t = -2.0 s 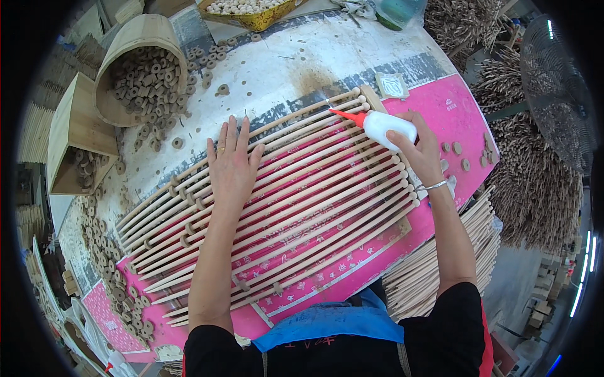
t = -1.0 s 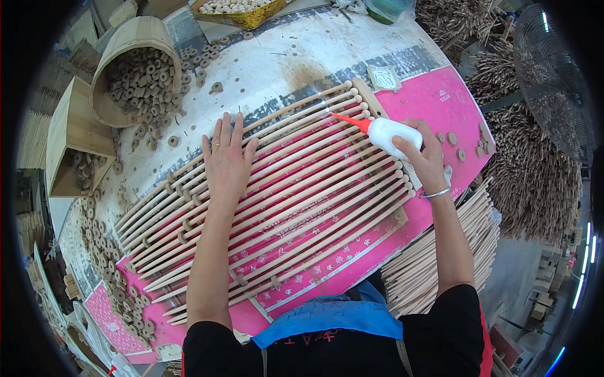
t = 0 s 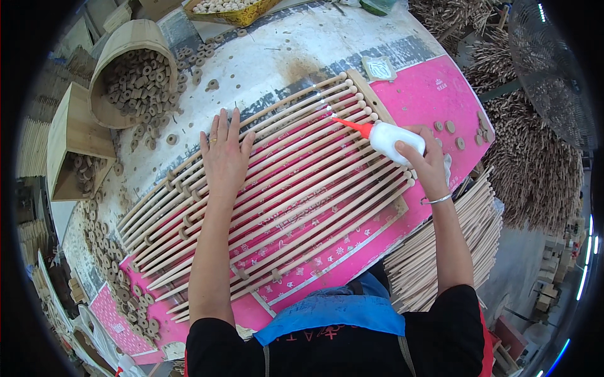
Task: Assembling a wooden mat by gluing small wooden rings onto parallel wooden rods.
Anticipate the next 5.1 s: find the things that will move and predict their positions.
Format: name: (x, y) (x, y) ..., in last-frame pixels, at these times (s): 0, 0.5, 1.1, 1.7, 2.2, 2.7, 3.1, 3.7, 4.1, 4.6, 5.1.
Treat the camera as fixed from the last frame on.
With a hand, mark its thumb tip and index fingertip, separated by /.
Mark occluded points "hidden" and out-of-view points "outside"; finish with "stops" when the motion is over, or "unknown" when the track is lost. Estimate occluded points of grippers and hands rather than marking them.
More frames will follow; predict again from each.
white glue bottle with red nozzle: (394, 141) (395, 151) (400, 158) (404, 169) (406, 177) (409, 184) (413, 189) (415, 200) (419, 207) (421, 212) (421, 219)
right hand: (398, 144)/(403, 132) (401, 154)/(405, 142) (406, 162)/(409, 150) (411, 171)/(413, 161) (413, 180)/(417, 168) (416, 188)/(420, 177) (418, 193)/(422, 183) (421, 204)/(424, 193) (425, 210)/(428, 198) (427, 216)/(430, 205) (427, 222)/(430, 212)

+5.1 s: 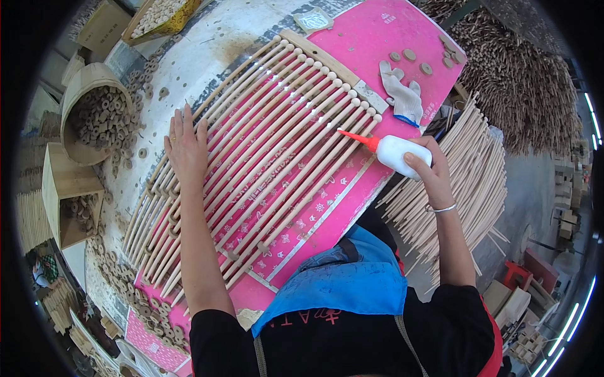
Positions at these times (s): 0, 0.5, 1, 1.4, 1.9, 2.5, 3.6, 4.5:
white glue bottle with red nozzle: (401, 155) (407, 159) (412, 168) (411, 174) (362, 44) (356, 47) stops
wooden rod with ball tip: (283, 224) (283, 224) (283, 224) (283, 224) (283, 224) (283, 224) (280, 245) (296, 233)
small wooden ring: (262, 248) (262, 248) (262, 248) (262, 248) (262, 248) (262, 248) (274, 265) (338, 187)
right hand: (407, 156)/(410, 145) (414, 161)/(416, 151) (419, 171)/(420, 160) (418, 175)/(419, 165) (364, 44)/(374, 40) (327, 151)/(316, 135) (283, 269)/(272, 251) (340, 189)/(326, 179)

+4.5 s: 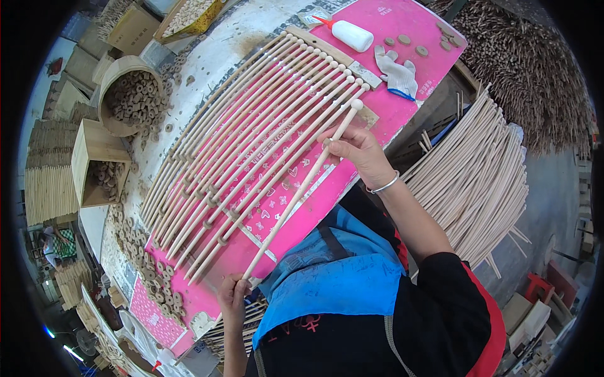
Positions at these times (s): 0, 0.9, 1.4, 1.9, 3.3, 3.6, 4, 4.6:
wooden rod with ball tip: (295, 199) (300, 201) (301, 200) (300, 197) (282, 196) stops
wooden rod with ball tip: (268, 184) (268, 184) (268, 184) (268, 184) (271, 184) (266, 168) (299, 175) (300, 171)
small wooden ring: (327, 144) (351, 142) (355, 140) (352, 138) (346, 115) stops
left hand: (242, 279)/(247, 279) (243, 268)/(243, 261) (245, 265)/(245, 258) (247, 263)/(247, 255) (238, 226)/(233, 221) (225, 238)/(220, 233) (245, 258)/(236, 244) (237, 251)/(228, 227)
right hand: (329, 145)/(319, 140) (353, 147)/(344, 139) (362, 138)/(348, 134) (363, 139)/(351, 139) (365, 140)/(363, 137) (338, 154)/(331, 148) (317, 152)/(310, 160) (321, 144)/(312, 152)

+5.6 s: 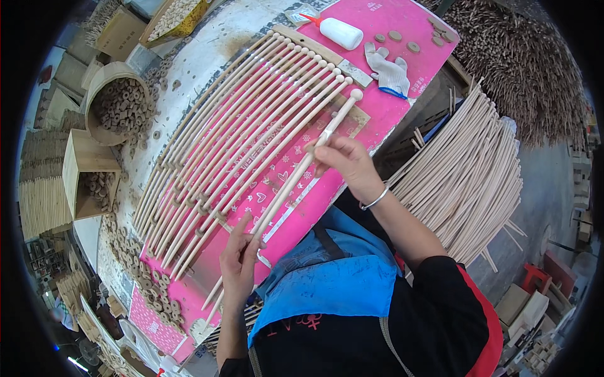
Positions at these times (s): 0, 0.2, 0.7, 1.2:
wooden rod with ball tip: (286, 193) (285, 197) (289, 202) (297, 201)
small wooden ring: (312, 151) (325, 139) (338, 143) (354, 136)
left hand: (257, 242)/(246, 215) (255, 248)/(253, 230) (257, 244)/(255, 230) (275, 232)/(276, 218)
right hand: (316, 152)/(306, 152) (331, 139)/(320, 136) (339, 143)/(330, 135) (353, 134)/(352, 138)

